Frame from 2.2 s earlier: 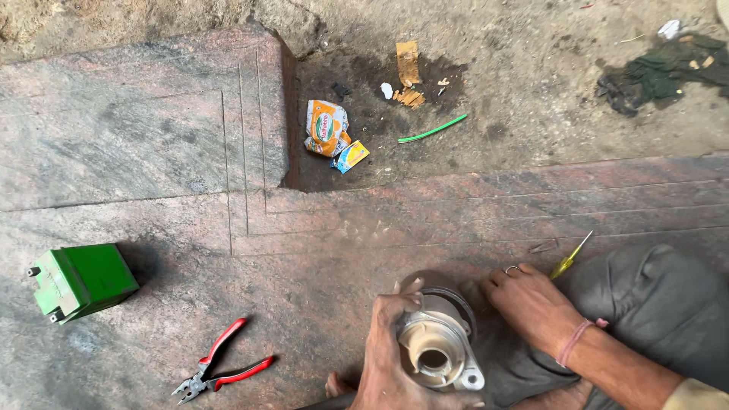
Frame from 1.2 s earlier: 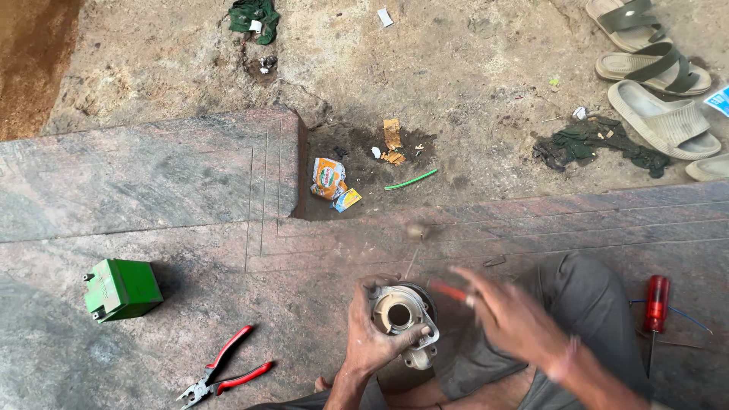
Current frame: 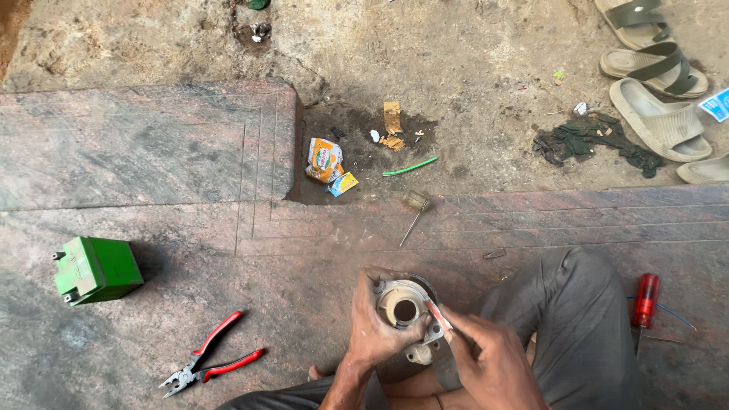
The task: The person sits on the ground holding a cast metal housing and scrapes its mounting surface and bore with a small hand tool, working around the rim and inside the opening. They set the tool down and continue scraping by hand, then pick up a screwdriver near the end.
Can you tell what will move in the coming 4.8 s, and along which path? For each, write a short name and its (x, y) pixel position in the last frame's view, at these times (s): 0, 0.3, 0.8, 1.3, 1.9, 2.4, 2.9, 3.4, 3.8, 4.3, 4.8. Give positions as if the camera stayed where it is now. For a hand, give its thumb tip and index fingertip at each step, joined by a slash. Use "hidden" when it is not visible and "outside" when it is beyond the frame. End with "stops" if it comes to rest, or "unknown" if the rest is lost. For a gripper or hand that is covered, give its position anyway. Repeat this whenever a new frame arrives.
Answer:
cast metal starter motor housing: (407, 312) (406, 310) (405, 309) (405, 307) (404, 308) (404, 308) (403, 309) (404, 309) (402, 309) (392, 302) (391, 306)
red and white hacksaw blade: (442, 320) (443, 323) (440, 318) (440, 321) (440, 321) (440, 321) (437, 316) (438, 317) (437, 318) (422, 309) (420, 305)
left hand: (426, 316)/(391, 279) (426, 315)/(389, 278) (425, 314)/(388, 278) (425, 314)/(389, 277) (425, 313)/(388, 276) (424, 315)/(388, 278) (422, 315)/(386, 278) (424, 317)/(388, 278) (420, 315)/(385, 276) (414, 308)/(379, 270) (415, 316)/(379, 274)
right hand: (450, 335)/(438, 301) (453, 341)/(443, 306) (447, 331)/(438, 301) (447, 332)/(438, 299) (446, 334)/(437, 301) (447, 335)/(434, 300) (447, 329)/(437, 300) (445, 333)/(437, 302) (439, 327)/(433, 301) (431, 321)/(420, 292) (430, 320)/(414, 286)

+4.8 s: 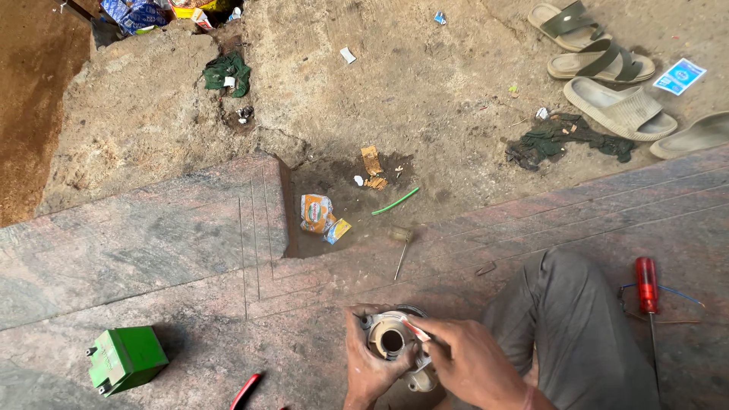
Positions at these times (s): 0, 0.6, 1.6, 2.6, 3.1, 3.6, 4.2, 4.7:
red and white hacksaw blade: (420, 334) (423, 333) (427, 334) (421, 330) (417, 325) (403, 323) (425, 325) (437, 336)
right hand: (433, 348)/(411, 316) (436, 341)/(413, 321) (440, 341)/(421, 321) (431, 336)/(409, 319) (436, 328)/(417, 318) (412, 326)/(396, 314) (431, 330)/(413, 314) (441, 340)/(429, 321)

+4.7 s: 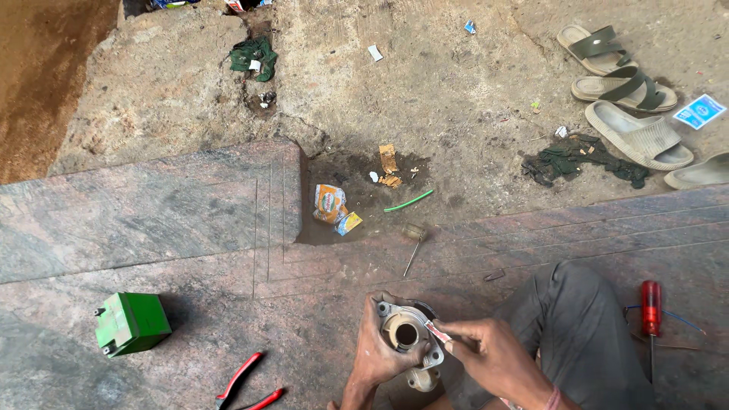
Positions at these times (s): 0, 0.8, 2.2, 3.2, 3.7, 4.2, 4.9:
cast metal starter motor housing: (408, 335) (409, 336) (419, 350) (423, 354) (419, 338) stops
red and white hacksaw blade: (441, 335) (447, 323) (447, 350) (469, 356) (444, 309) (466, 292) (453, 289)
left hand: (427, 344)/(394, 301) (428, 346)/(396, 303) (397, 320)/(399, 316) (407, 323)/(410, 320) (442, 353)/(393, 299) (436, 372)/(402, 300) (433, 378)/(402, 301)
right hand: (445, 340)/(434, 320) (454, 338)/(442, 309) (451, 361)/(441, 333) (481, 371)/(466, 342) (456, 319)/(431, 301) (437, 314)/(435, 302) (430, 318)/(425, 312)

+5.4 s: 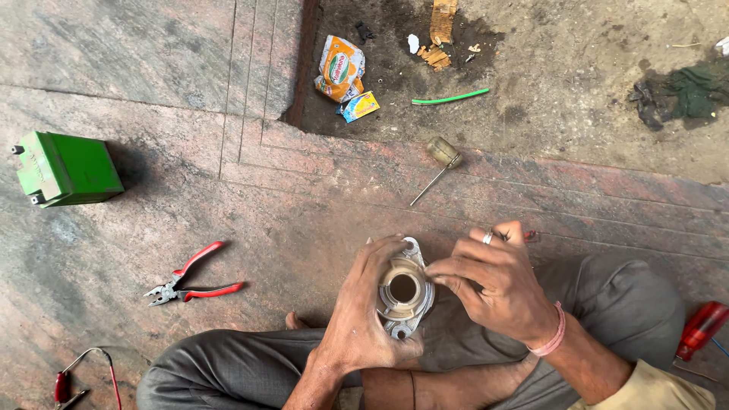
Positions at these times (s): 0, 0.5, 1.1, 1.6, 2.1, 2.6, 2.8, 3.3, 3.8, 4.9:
cast metal starter motor housing: (403, 289) (403, 289) (403, 288) (405, 287) (406, 288) (406, 288) (406, 287) (404, 288) (402, 287) (405, 250)
red and white hacksaw blade: (481, 253) (481, 259) (486, 260) (484, 263) (483, 272) (481, 271) (479, 269) (479, 270) (479, 278) (494, 227)
left hand: (412, 334)/(402, 242) (413, 336)/(401, 242) (414, 335)/(400, 242) (415, 334)/(402, 242) (416, 335)/(403, 240) (417, 334)/(401, 241) (416, 333)/(400, 240) (414, 332)/(399, 239) (413, 333)/(399, 239) (425, 280)/(408, 207)
right hand: (434, 278)/(431, 273) (439, 281)/(434, 278) (439, 277)/(433, 272) (445, 273)/(445, 267) (443, 283)/(443, 277) (454, 284)/(445, 274) (448, 283)/(444, 276) (443, 280)/(442, 274) (445, 282)/(440, 273) (437, 228)/(430, 215)

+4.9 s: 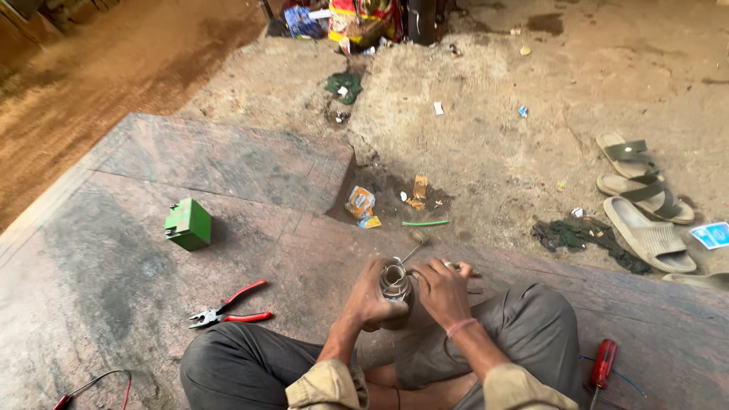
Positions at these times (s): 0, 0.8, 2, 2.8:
cast metal starter motor housing: (394, 282) (395, 289) (394, 304) (396, 302)
red and white hacksaw blade: (447, 271) (465, 285) (463, 301) (518, 283)
left hand: (406, 301)/(397, 257) (411, 301)/(402, 253) (409, 311)/(400, 270) (403, 274)/(398, 269)
right hand: (413, 271)/(410, 264) (424, 284)/(424, 279) (427, 314)/(422, 309) (467, 291)/(462, 286)

